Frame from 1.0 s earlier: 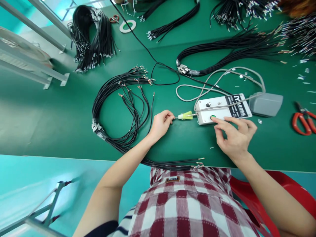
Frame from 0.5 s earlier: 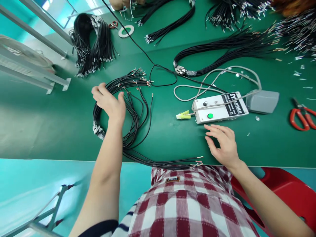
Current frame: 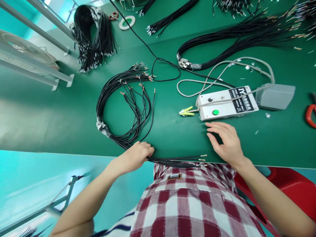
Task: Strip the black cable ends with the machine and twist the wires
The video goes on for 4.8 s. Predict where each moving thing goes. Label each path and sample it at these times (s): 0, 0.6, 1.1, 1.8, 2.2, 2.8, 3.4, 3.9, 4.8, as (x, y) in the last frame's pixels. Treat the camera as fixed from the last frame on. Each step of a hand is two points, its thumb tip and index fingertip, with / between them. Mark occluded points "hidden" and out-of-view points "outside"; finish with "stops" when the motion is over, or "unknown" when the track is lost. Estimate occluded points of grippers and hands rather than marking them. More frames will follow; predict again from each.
black cable: (147, 157) (141, 147) (148, 148) (151, 152) stops
left hand: (144, 157)/(147, 159) (135, 156)/(122, 153) (203, 137)/(200, 133) (195, 130)/(193, 136) (193, 130)/(190, 135) (193, 132)/(192, 136) (195, 131)/(191, 131) (190, 128)/(187, 130) (189, 128)/(188, 129)
right hand: (209, 135)/(207, 131) (206, 134)/(199, 134) (196, 160)/(191, 160) (201, 131)/(197, 125) (199, 138)/(191, 131) (193, 130)/(192, 131) (190, 132)/(193, 135) stops

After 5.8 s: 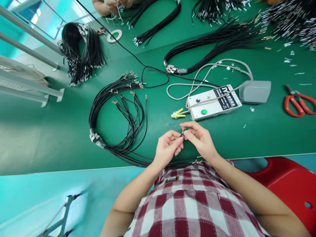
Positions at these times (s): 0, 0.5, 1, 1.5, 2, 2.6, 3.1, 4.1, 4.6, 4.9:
black cable: (143, 157) (143, 157) (143, 160) (138, 159) (135, 153) (135, 148) (135, 149) (93, 99) hidden hidden
black cable: hidden hidden hidden hidden hidden hidden hidden hidden (147, 165) (143, 157)
left hand: (185, 136)/(181, 139) (184, 135)/(182, 130) (180, 133)/(180, 134) (173, 131)/(176, 133) (166, 120)/(168, 123) (168, 115)/(169, 119) (168, 116)/(169, 119) (110, 99)/(96, 92) (192, 159)/(192, 160) (187, 143)/(186, 141)
right hand: (183, 131)/(181, 129) (181, 133)/(182, 134) (182, 133)/(182, 136) (181, 132)/(181, 128) (180, 114)/(178, 114) (181, 109)/(182, 115) (187, 114)/(184, 109) (199, 144)/(197, 139) (205, 131)/(204, 129) (194, 134)/(191, 133)

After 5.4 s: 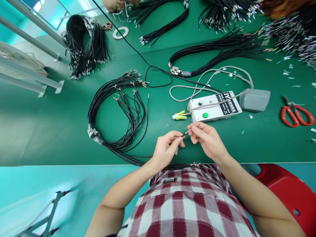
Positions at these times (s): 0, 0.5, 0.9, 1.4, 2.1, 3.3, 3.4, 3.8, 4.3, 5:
black cable: (142, 157) (142, 157) (142, 157) (143, 157) (142, 161) (134, 146) (135, 146) (134, 146) (133, 150) hidden
left hand: (183, 137)/(184, 138) (182, 136)/(183, 138) (184, 137)/(182, 139) (182, 137)/(181, 137) (179, 134)/(181, 137) (170, 116)/(170, 119) (170, 116)/(170, 118) (170, 116)/(170, 118) (154, 112)/(154, 113) (166, 168)/(168, 170)
right hand: (191, 127)/(188, 128) (193, 129)/(189, 132) (184, 131)/(183, 132) (182, 134)/(183, 135) (185, 135)/(184, 136) (181, 111)/(181, 117) (181, 112)/(180, 116) (214, 123)/(210, 122) (208, 126)/(206, 126) (200, 138)/(198, 136)

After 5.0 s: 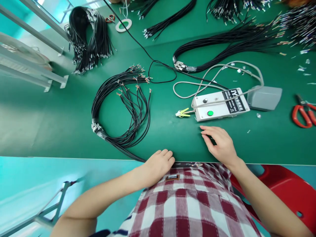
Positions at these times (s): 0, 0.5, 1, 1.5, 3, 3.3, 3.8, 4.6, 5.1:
black cable: (144, 161) (147, 156) (147, 148) (145, 149) (143, 152) (143, 153) (141, 153) (138, 151) (137, 147)
left hand: (168, 165)/(170, 167) (173, 159)/(171, 157) (190, 140)/(189, 138) (189, 135)/(185, 134) (186, 129)/(183, 130) (180, 130)/(180, 132) (179, 127)/(178, 130) (174, 120)/(171, 124) (173, 114)/(172, 116)
right hand: (204, 136)/(202, 134) (204, 137)/(201, 135) (202, 133)/(198, 131) (186, 135)/(186, 128) (180, 131)/(183, 133) (183, 130)/(183, 133) (181, 127)/(183, 130) (186, 115)/(185, 115) (186, 108)/(186, 116)

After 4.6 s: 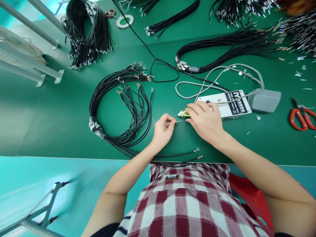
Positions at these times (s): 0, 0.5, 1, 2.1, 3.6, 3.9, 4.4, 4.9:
black cable: (151, 157) (151, 157) (151, 157) (151, 157) (145, 154) stops
left hand: (177, 121)/(174, 124) (176, 114)/(174, 117) (177, 114)/(175, 117) unknown
right hand: (189, 116)/(188, 116) (189, 109)/(189, 117) (205, 115)/(201, 111) (209, 135)/(207, 133) (189, 136)/(192, 134) (188, 136)/(187, 137) (187, 137)/(188, 142) (189, 139)/(191, 144)

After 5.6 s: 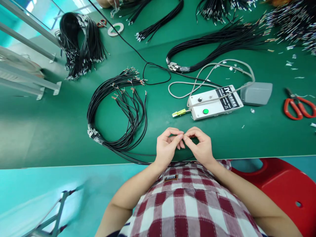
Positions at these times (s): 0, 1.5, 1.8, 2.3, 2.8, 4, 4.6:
black cable: (141, 155) (137, 158) (136, 157) (133, 150) (134, 145) (135, 144) (134, 152)
left hand: (185, 135)/(183, 135) (175, 129)/(174, 133) (179, 131)/(176, 135) (171, 117)/(169, 121) (171, 114)/(170, 117) (166, 114)/(166, 118) (175, 129)/(172, 128)
right hand: (185, 136)/(186, 141) (183, 131)/(181, 128) (178, 133)/(179, 134) (184, 110)/(180, 113) (179, 109)/(174, 112) (211, 121)/(206, 122) (197, 134)/(194, 134)

